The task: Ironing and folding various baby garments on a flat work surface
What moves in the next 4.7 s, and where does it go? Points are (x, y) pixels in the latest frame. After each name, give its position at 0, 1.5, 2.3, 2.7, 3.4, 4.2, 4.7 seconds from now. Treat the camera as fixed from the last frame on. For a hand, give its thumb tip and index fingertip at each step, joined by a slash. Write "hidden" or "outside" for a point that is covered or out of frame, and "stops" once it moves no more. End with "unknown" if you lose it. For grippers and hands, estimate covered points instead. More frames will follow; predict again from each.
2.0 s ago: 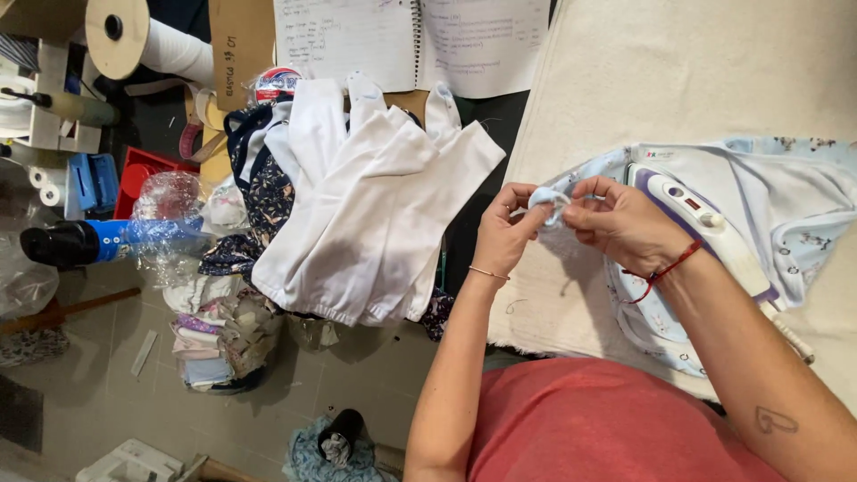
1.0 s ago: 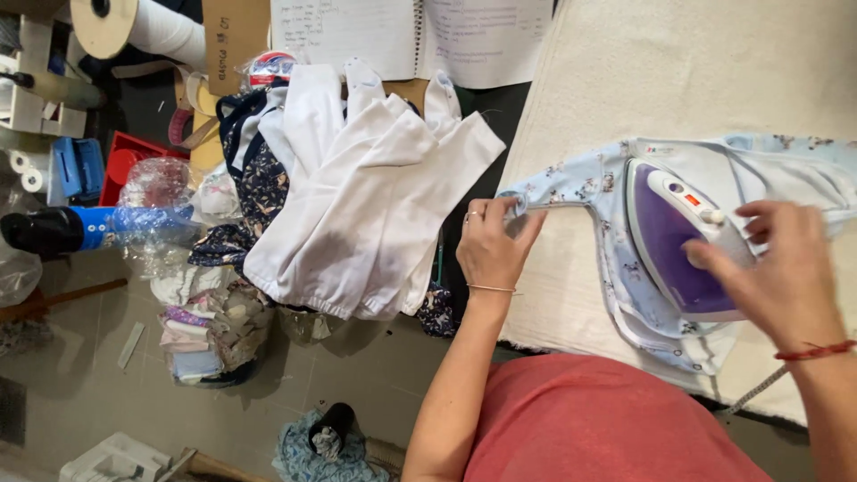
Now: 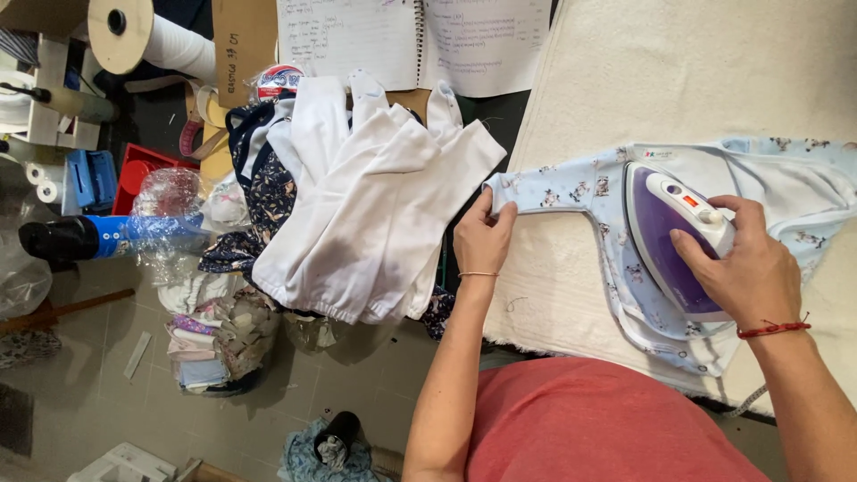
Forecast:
purple and white steam iron: (680, 238) (542, 189) (542, 196) outside outside outside outside
light blue printed baby bodysuit: (676, 238) (688, 253) (688, 253) (688, 253) (688, 253) (690, 256) (677, 249)
left hand: (510, 207)/(500, 192) (445, 255)/(456, 238) (452, 263)/(462, 240) (570, 289)/(587, 283) (764, 301)/(751, 294) (519, 293)/(517, 274) (632, 288)/(637, 283)
right hand: (679, 238)/(717, 211) (536, 214)/(507, 180) (531, 227)/(510, 193) outside outside (798, 243)/(834, 222) (740, 306)/(756, 318)

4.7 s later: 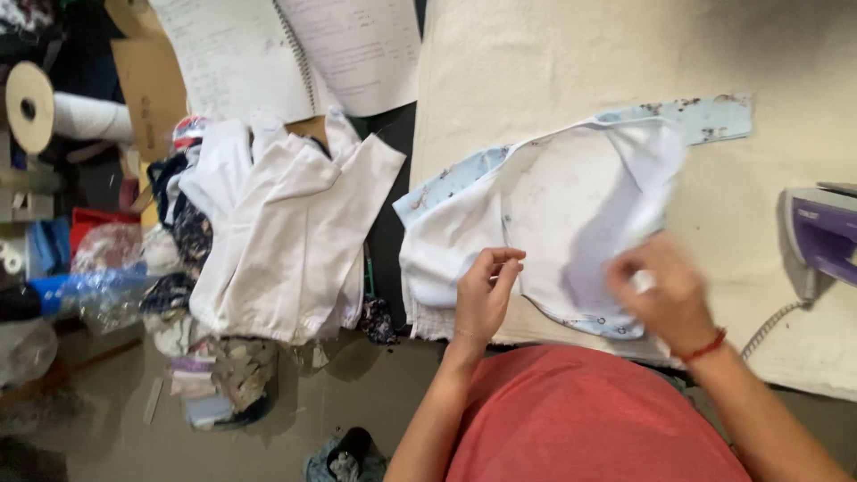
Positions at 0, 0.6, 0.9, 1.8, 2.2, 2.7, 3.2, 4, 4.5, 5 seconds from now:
left hand: (517, 263)/(523, 258) (525, 240)/(516, 240) (501, 231)/(497, 222) (497, 235)/(488, 232) (560, 280)/(575, 275) (603, 334)/(586, 322) (586, 318)/(574, 323) (570, 313)/(566, 314) (567, 318)/(568, 309) (565, 310)/(567, 306)
right hand: (617, 266)/(629, 275) (533, 233)/(537, 227) (516, 222)/(522, 218) (501, 198)/(494, 191) (614, 284)/(614, 279) (617, 329)/(616, 320) (593, 304)/(599, 298) (596, 297)/(601, 297) (587, 312)/(587, 305) (577, 310)/(585, 307)

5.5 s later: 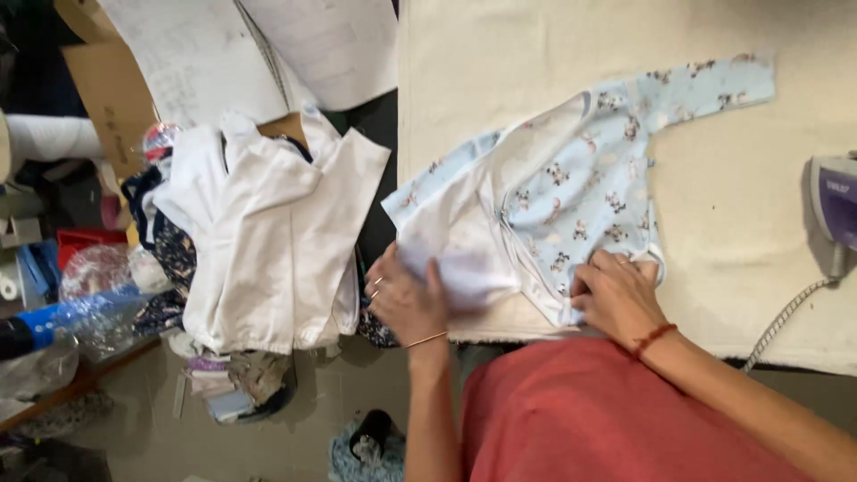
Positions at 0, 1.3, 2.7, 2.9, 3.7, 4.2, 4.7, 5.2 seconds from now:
light blue printed baby bodysuit: (556, 201) (601, 201) (582, 193) (555, 176) (586, 217) (580, 153) (521, 253) (515, 244)
left hand: (437, 263)/(408, 251) (635, 163)/(624, 157) (637, 147)/(632, 148) (642, 143)/(632, 130) (602, 169)/(581, 133) (416, 175)/(392, 169) (338, 326)/(364, 339) (520, 328)/(531, 327)
right hand: (574, 301)/(580, 294) (637, 163)/(636, 153) (642, 170)/(642, 180) (639, 165)/(639, 172) (685, 134)/(680, 138) outside (764, 280)/(745, 282) (704, 318)/(662, 321)

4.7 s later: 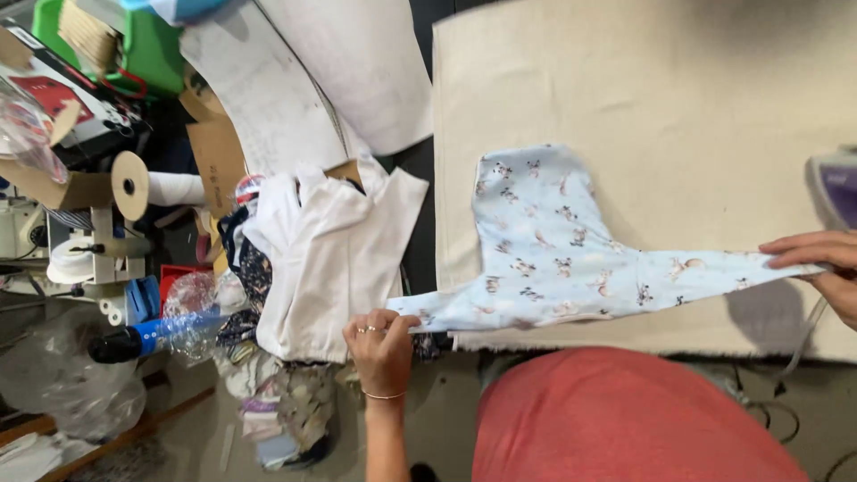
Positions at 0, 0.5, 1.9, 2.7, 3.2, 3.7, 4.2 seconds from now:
light blue printed baby bodysuit: (549, 248) (543, 239) (545, 232) (541, 254) (539, 244) (546, 225) (533, 223)
left hand: (392, 312)/(415, 323) (554, 311)/(563, 306) (503, 199)/(476, 196) (501, 310)/(518, 296) (496, 269)/(497, 279) (491, 222)/(487, 234) (506, 206)/(496, 200)
right hand: (791, 262)/(772, 265) (729, 291)/(687, 295) (560, 190)/(579, 168) (630, 280)/(590, 275) (596, 226)/(593, 234) (596, 214)/(601, 225) (548, 221)/(543, 190)

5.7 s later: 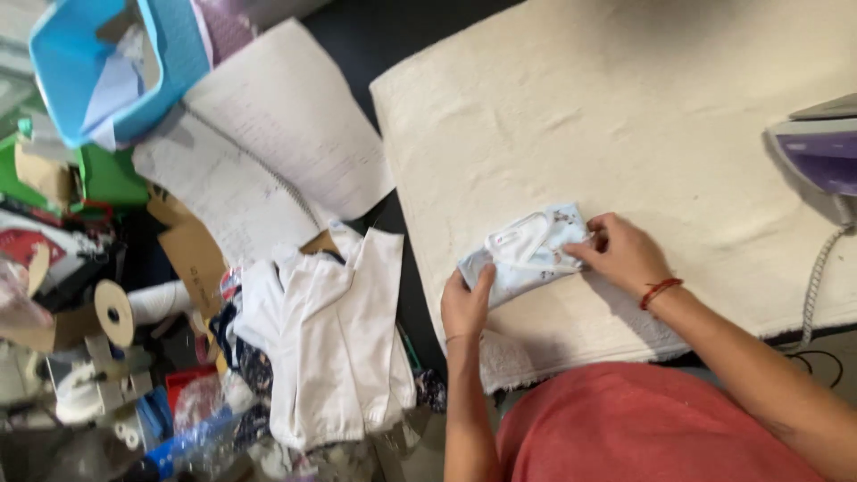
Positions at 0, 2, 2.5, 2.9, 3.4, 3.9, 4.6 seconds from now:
white baby pants: (324, 351) (324, 351) (339, 379) (326, 382) (468, 438) (577, 257) (574, 264)
right hand: (564, 246)/(589, 238) (754, 303)/(743, 289) (367, 465)/(347, 465) (326, 464)/(321, 460) (521, 450)/(522, 423) (831, 310)/(797, 293) (733, 310)/(749, 305)

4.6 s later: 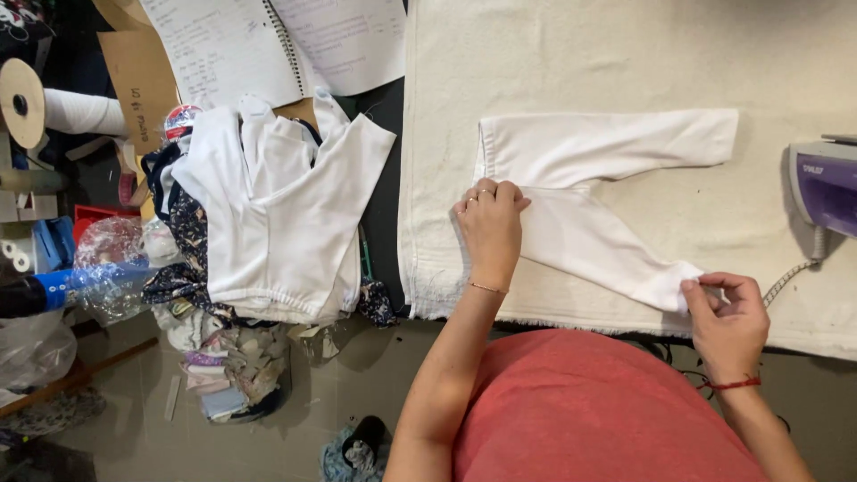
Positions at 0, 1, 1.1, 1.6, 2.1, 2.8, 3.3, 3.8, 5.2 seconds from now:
purple and white steam iron: (825, 185) (850, 205) (787, 257) (651, 287) (649, 274) (550, 254) (603, 249) (546, 225) (834, 241)
white baby pants: (562, 194) (566, 185) (566, 185) (570, 178) (552, 180) (550, 180) (547, 174) (545, 177) (558, 262)
left hand: (524, 198)/(515, 201) (622, 261)/(641, 254) (591, 212)/(615, 202) (564, 188)/(579, 169) (474, 202)/(464, 212) (461, 205)/(461, 205) (462, 202)/(461, 203) (460, 204)/(461, 207) (505, 252)/(489, 178)
right hand: (689, 281)/(706, 281) (843, 253)/outside (784, 285)/(806, 300) (645, 304)/(674, 288) (644, 291)/(672, 285) (551, 277)/(583, 262) (601, 269)/(628, 252) (540, 248)/(566, 226) (668, 288)/(660, 281)

